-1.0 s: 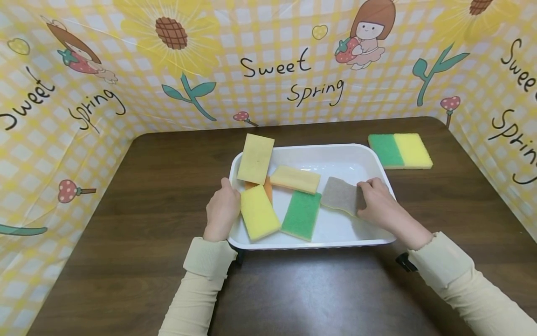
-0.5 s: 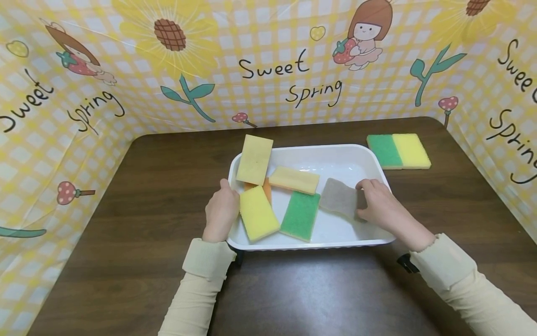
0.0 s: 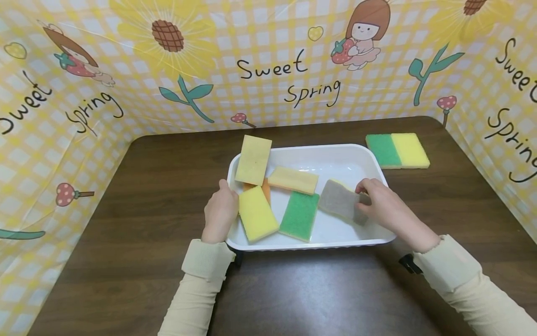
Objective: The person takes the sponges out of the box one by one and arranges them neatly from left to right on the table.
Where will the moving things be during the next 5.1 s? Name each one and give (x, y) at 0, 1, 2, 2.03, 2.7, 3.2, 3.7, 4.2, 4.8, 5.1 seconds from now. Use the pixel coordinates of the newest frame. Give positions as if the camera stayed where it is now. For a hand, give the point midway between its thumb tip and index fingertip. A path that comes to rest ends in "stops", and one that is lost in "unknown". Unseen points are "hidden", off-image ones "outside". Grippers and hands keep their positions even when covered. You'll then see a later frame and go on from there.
gray wavy-edged sponge: (341, 202) (346, 195) (389, 170) (391, 170) (413, 174) (402, 185) (398, 185) stops
right hand: (347, 200) (354, 196) (395, 176) (397, 175) (418, 180) (404, 190) (399, 188) stops

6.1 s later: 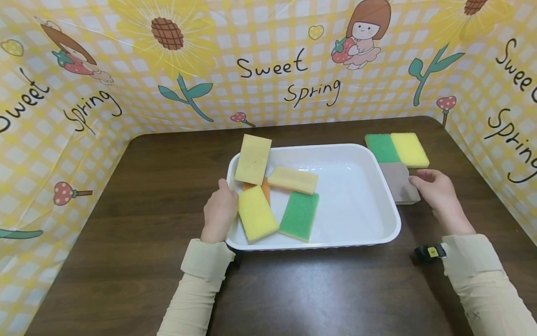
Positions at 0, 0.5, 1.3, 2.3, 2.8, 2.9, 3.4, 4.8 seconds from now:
green sponge: (299, 216) (299, 216) (299, 216) (299, 216) (299, 215) (299, 215) (301, 214) (311, 193)
right hand: (405, 174) (385, 164) (321, 198) (305, 209) (304, 206) (303, 206) (304, 207) (317, 187)

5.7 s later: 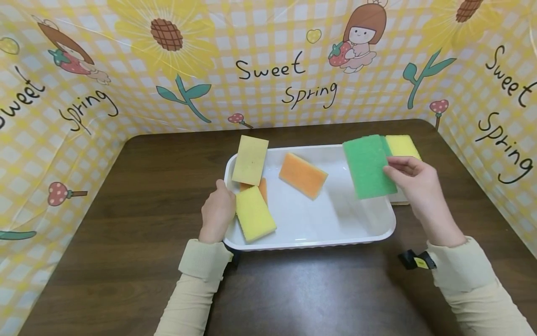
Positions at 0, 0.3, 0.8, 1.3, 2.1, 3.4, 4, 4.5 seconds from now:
green sponge: (370, 167) (391, 163) (416, 162) (429, 172) (428, 183) (422, 186) stops
right hand: (374, 164) (395, 161) (419, 158) (431, 167) (430, 179) (423, 184) stops

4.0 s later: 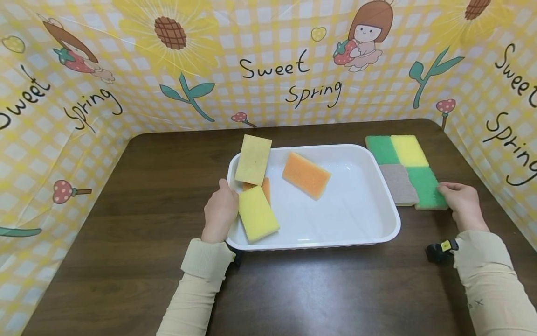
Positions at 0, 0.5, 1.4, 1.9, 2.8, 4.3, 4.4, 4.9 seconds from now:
orange and yellow sponge: (306, 175) (306, 175) (306, 175) (306, 175) (306, 175) (309, 173) (309, 171) (315, 164)
right hand: (429, 185) (431, 183) (413, 144) (361, 136) (312, 162) (309, 168) (311, 167) (318, 165)

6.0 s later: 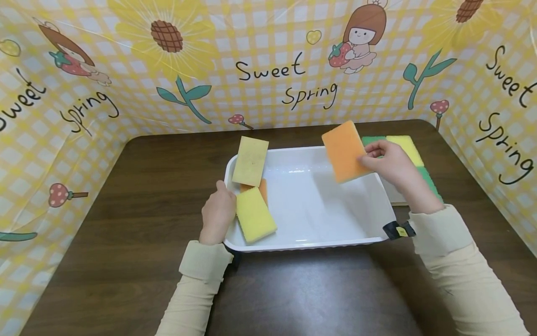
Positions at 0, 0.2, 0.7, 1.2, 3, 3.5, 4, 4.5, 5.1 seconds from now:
orange and yellow sponge: (347, 152) (355, 151) (370, 149) (388, 148) (459, 172) (456, 179) (450, 184) stops
right hand: (351, 156) (359, 155) (375, 153) (395, 150) (471, 176) (465, 183) (460, 189) (459, 190) (454, 190)

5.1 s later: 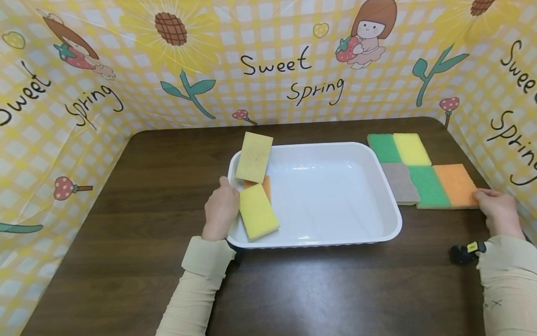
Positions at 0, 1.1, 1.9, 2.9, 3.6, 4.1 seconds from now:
right hand: (462, 190) (467, 188) (440, 148) (325, 169) (280, 189) (269, 199)

